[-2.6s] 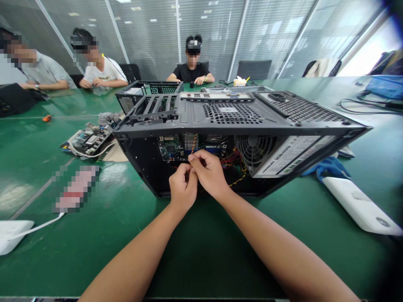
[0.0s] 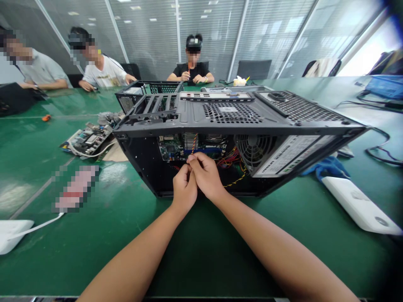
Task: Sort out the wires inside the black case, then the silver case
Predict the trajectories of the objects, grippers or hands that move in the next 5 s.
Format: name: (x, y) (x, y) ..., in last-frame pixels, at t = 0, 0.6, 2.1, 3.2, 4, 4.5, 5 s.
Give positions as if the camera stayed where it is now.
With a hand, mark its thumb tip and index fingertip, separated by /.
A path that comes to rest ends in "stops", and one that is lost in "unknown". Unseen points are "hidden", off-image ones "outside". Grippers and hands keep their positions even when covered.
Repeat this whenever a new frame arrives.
left hand: (195, 167)/(196, 177) (195, 167)/(196, 177) (194, 169)/(193, 175) (190, 165)/(196, 172) (194, 166)/(195, 172) (191, 166)/(194, 169) (193, 167)/(191, 169)

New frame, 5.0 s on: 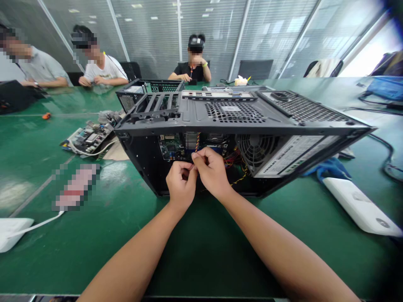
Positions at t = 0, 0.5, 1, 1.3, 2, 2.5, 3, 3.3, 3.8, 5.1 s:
left hand: (194, 167)/(192, 169) (188, 164)/(192, 168) (189, 163)/(191, 168) (187, 162)/(192, 170) (192, 166)/(189, 165) (189, 164)/(192, 169) (192, 165)/(193, 167) (190, 163)/(194, 169) (193, 164)/(194, 170) (189, 162)/(193, 173)

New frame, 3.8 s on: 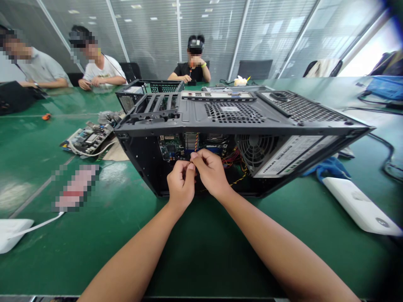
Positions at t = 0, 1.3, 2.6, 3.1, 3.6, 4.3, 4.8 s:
right hand: (192, 154)/(197, 167) (189, 156)/(193, 165) (190, 155)/(196, 168) (191, 155)/(193, 166) (191, 155)/(193, 166) (189, 155)/(193, 166) (189, 155)/(187, 164)

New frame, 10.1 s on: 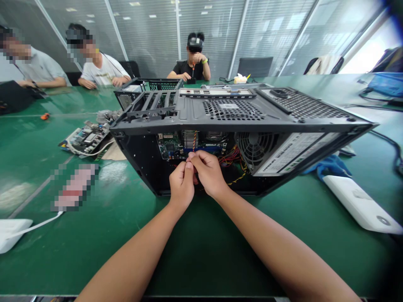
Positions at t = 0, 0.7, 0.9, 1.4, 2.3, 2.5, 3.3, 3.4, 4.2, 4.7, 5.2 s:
left hand: (191, 162)/(192, 176) (192, 162)/(193, 177) (192, 162)/(193, 177) (193, 162)/(194, 177) (192, 163)/(196, 178) (191, 164)/(192, 174) (191, 165)/(189, 166) (191, 165)/(189, 167) (188, 164)/(191, 167) (189, 162)/(192, 170) (188, 162)/(192, 171)

